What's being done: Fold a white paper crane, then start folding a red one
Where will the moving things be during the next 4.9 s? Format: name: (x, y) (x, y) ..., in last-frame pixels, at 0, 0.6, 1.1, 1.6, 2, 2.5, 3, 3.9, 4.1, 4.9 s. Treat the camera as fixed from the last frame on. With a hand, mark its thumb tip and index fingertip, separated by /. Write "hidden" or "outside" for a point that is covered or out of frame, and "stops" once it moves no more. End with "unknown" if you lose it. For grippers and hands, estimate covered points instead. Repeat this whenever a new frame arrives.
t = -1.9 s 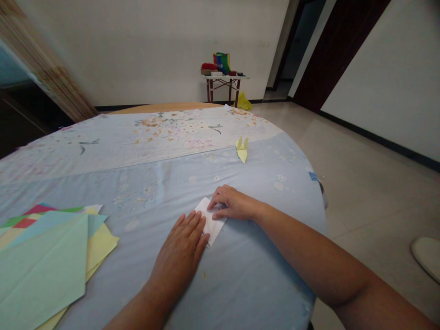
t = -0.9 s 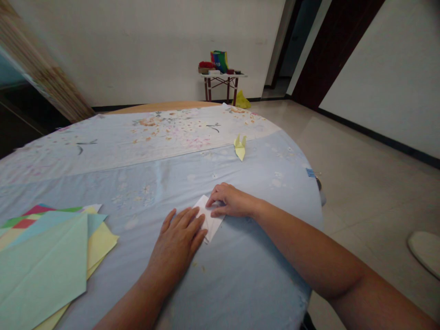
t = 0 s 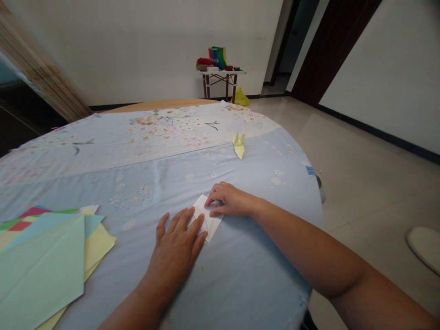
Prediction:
left hand: (202, 234)/(204, 219) (201, 236)/(203, 219) (202, 237)/(204, 219) (202, 237)/(204, 218) (200, 233)/(199, 213) (200, 233)/(197, 212) (203, 233)/(205, 224) (204, 237)/(201, 218) (209, 246)/(201, 219) (197, 230)/(201, 219)
right hand: (211, 216)/(206, 208) (211, 216)/(206, 208) (211, 216)/(206, 208) (211, 216)/(206, 208) (211, 216)/(206, 207) (211, 220)/(203, 224) (212, 219)/(201, 225) (210, 226)/(201, 231) (213, 226)/(202, 234) (215, 218)/(200, 224)

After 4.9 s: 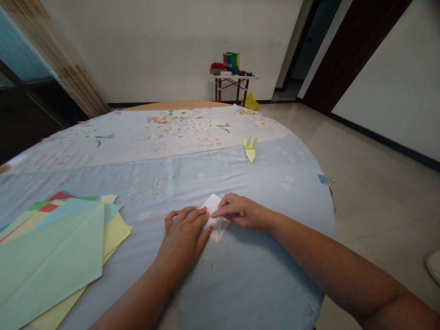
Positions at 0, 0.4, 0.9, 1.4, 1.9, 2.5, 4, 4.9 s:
right hand: (225, 217)/(212, 221) (219, 217)/(213, 200) (217, 208)/(212, 204) (217, 208)/(212, 203) (217, 207)/(212, 204) (217, 208)/(212, 204) (218, 208)/(221, 186) (220, 205)/(225, 202)

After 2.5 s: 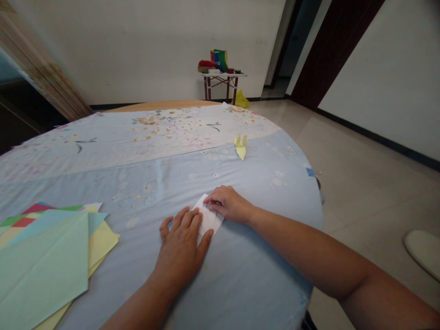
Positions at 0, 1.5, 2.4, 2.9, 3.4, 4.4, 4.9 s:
left hand: (208, 231)/(205, 218) (207, 231)/(204, 217) (201, 227)/(205, 218) (196, 217)/(196, 207) (197, 217)/(196, 205) (200, 212)/(202, 209) (199, 210)/(199, 206)
right hand: (209, 208)/(204, 205) (210, 208)/(213, 186) (212, 205)/(217, 201) (209, 208)/(211, 201) (207, 213)/(206, 203) (205, 211)/(202, 205) (203, 209)/(203, 205)

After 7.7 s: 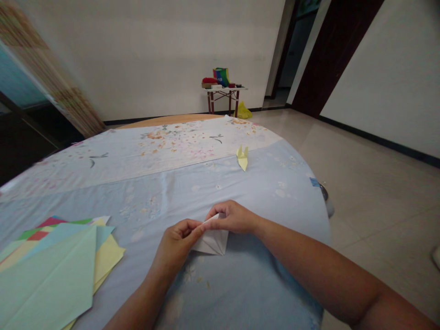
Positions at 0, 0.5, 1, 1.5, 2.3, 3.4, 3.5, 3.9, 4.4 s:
white origami paper: (212, 237) (212, 238) (205, 234) (210, 235) (191, 217) (209, 233) (209, 234) (212, 232) (208, 234)
left hand: (207, 226)/(206, 230) (203, 227)/(204, 231) (192, 218)/(199, 221) (199, 222)/(198, 222) (207, 228)/(203, 211) (198, 225)/(200, 211) (199, 227)/(204, 218) (202, 235)/(208, 225) (205, 246)/(208, 225)
right hand: (206, 227)/(207, 226) (213, 219)/(214, 222) (215, 223)/(206, 211) (212, 217)/(211, 215) (207, 231)/(198, 217) (216, 222)/(212, 216) (214, 223)/(211, 215) (230, 224)/(220, 222) (219, 224)/(220, 222)

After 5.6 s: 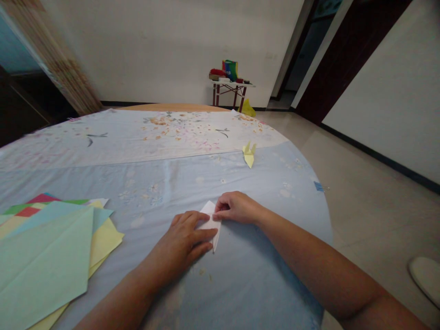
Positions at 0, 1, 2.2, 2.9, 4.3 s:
left hand: (210, 245)/(218, 237) (216, 241)/(216, 234) (216, 237)/(216, 233) (213, 240)/(216, 225) (208, 248)/(219, 239)
right hand: (215, 219)/(217, 216) (215, 218)/(217, 215) (215, 219)/(218, 215) (215, 217)/(219, 211) (216, 219)/(221, 206)

